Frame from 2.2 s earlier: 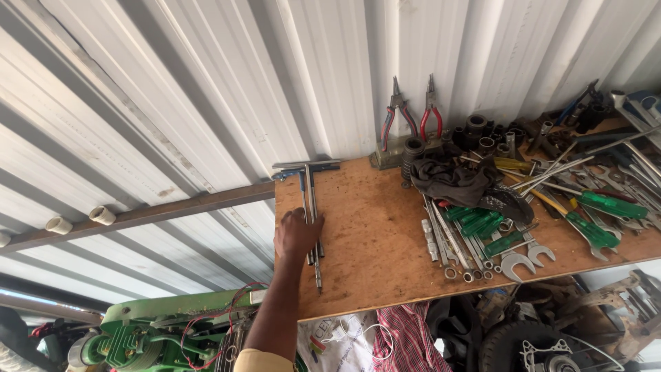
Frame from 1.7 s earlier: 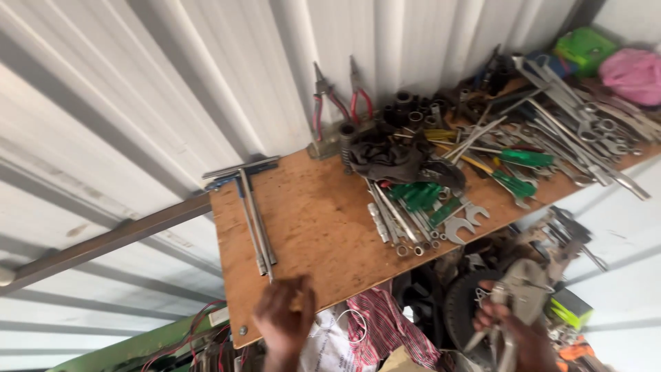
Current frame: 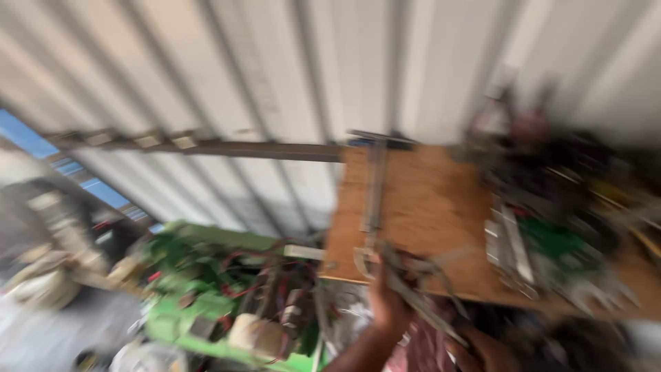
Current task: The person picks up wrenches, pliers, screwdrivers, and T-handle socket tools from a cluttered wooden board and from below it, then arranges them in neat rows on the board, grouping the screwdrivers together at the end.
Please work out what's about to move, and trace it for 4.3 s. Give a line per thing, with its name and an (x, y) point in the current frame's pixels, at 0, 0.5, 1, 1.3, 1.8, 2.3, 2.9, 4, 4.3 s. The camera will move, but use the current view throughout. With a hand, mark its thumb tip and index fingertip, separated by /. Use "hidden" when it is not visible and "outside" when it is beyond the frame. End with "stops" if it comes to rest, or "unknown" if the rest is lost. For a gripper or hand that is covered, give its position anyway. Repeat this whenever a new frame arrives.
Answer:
silver locking pliers: (408, 284) (402, 284) (408, 288) (409, 286) (407, 287) (410, 289) (416, 291) (456, 307) (384, 224)
left hand: (374, 257)/(399, 257) (376, 256)/(403, 252) (379, 255)/(408, 253) (382, 256)/(410, 253) (380, 256)/(409, 253) (382, 257)/(412, 256) (391, 259)/(420, 261) (472, 335)/(459, 273) (396, 240)/(374, 200)
right hand: (459, 342)/(452, 345) (457, 351)/(446, 370) (456, 354)/(459, 356) (462, 347)/(448, 371) (453, 350)/(449, 357) (450, 358)/(457, 356) (453, 350)/(483, 332) (441, 361)/(450, 334) (444, 369)/(442, 329)

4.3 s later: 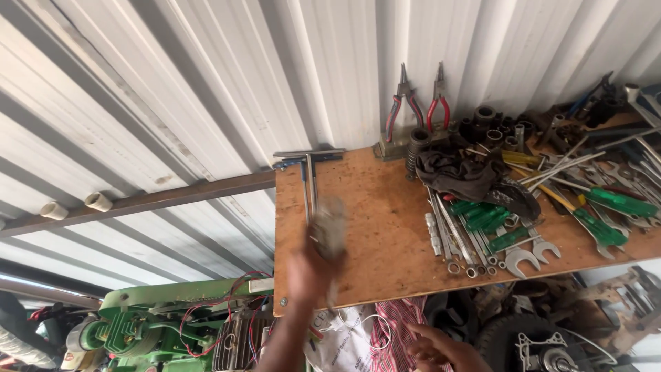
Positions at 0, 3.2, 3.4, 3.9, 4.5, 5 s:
silver locking pliers: (329, 240) (294, 227) stops
dark cleaning rag: (468, 176) hidden hidden hidden (544, 294) (566, 311)
slim silver T-handle socket wrench: hidden outside outside outside (537, 277) (534, 316)
right hand: (422, 363)/(413, 323) outside outside outside (559, 320)/(558, 308) (518, 356)/(511, 348)

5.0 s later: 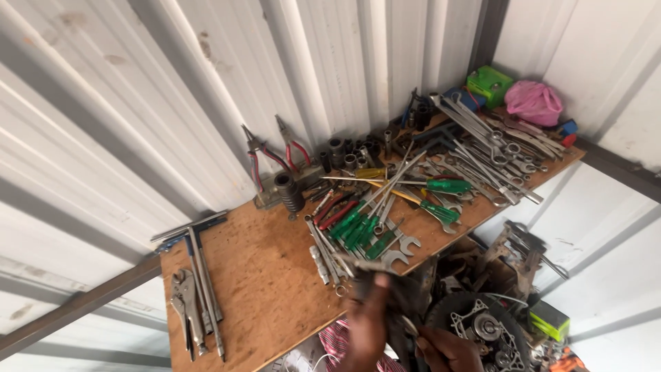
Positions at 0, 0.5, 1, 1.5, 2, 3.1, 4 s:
dark cleaning rag: (390, 300) (415, 322) (381, 347) (394, 344) (305, 300) (301, 340) outside
slim silver T-handle socket wrench: (398, 305) (441, 301) (450, 302) (429, 291) (400, 289) (363, 331) (228, 259)
left hand: (383, 284)/(388, 287) (430, 331)/(419, 315) (380, 360)/(380, 326) (401, 357)/(391, 327) (287, 311)/(297, 297) (315, 338)/(305, 316) outside
right hand: (423, 338)/(418, 333) (438, 297)/(425, 282) (492, 269)/(475, 269) (425, 292)/(415, 296) (438, 312)/(434, 295) (418, 335)/(413, 335) (224, 266)/(233, 267)

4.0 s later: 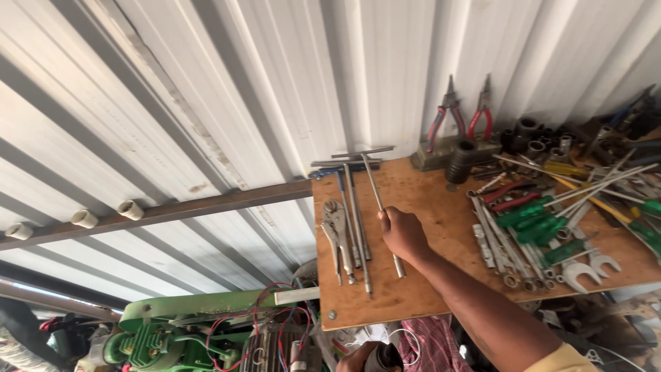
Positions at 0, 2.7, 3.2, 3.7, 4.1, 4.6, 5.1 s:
dark cleaning rag: (385, 359) hidden hidden (448, 304) (528, 272) (545, 327) (528, 343)
slim silver T-handle socket wrench: (381, 209) (375, 222) stops
large T-handle socket wrench with dark grip: hidden outside outside (659, 227) (532, 300) (570, 293) (601, 328)
right hand: (379, 214)/(383, 218) outside outside outside/(652, 282) (528, 341)/(527, 330) (604, 314)/(599, 307) (614, 303)/(584, 305)

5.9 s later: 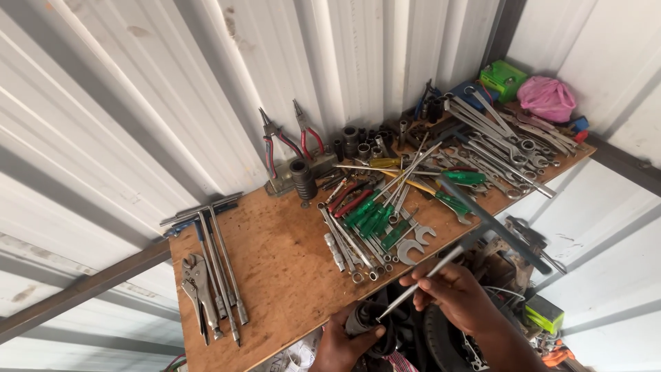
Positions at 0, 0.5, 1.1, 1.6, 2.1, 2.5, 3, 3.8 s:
dark cleaning rag: (367, 322) (372, 322) (355, 294) (378, 328) (309, 315) (362, 289) (340, 320) (340, 298)
large T-handle socket wrench with dark grip: (427, 277) (422, 261) (402, 284) (433, 293) (462, 244) (403, 300) (458, 260) (366, 309)
left hand: (382, 332)/(378, 313) (388, 330)/(380, 307) (367, 293)/(356, 280) (394, 335)/(381, 304) (309, 315)/(301, 293) (379, 300)/(360, 266) (347, 328)/(341, 309) (307, 275)/(323, 270)
right hand: (425, 280)/(414, 275) (406, 277)/(399, 274) (412, 292)/(402, 272) (439, 271)/(433, 254) (463, 258)/(465, 254) (415, 310)/(410, 308) (455, 291)/(447, 289) (403, 328)/(404, 323)

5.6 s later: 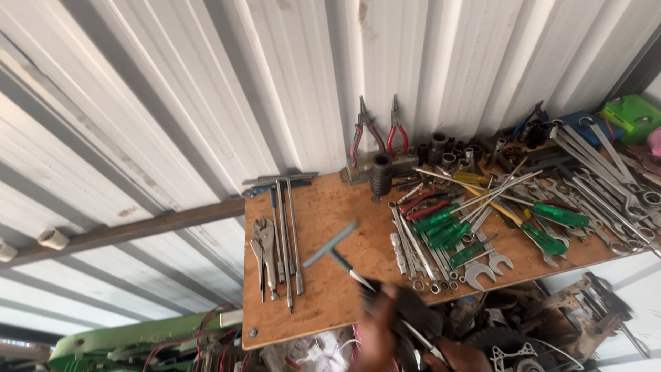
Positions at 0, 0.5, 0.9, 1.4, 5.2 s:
dark cleaning rag: (403, 313) (397, 312) (372, 334) (320, 347) hidden
large T-handle socket wrench with dark grip: (382, 300) (368, 270) (388, 284) (314, 220) (274, 224)
left hand: (386, 290)/(392, 289) (405, 310)/(404, 306) (384, 347)/(384, 326) (326, 345)/(317, 319) unknown
right hand: (432, 357)/(433, 344) (441, 337)/(443, 348) (378, 299)/(371, 304) (303, 213)/(317, 223) (601, 211)/(612, 208)

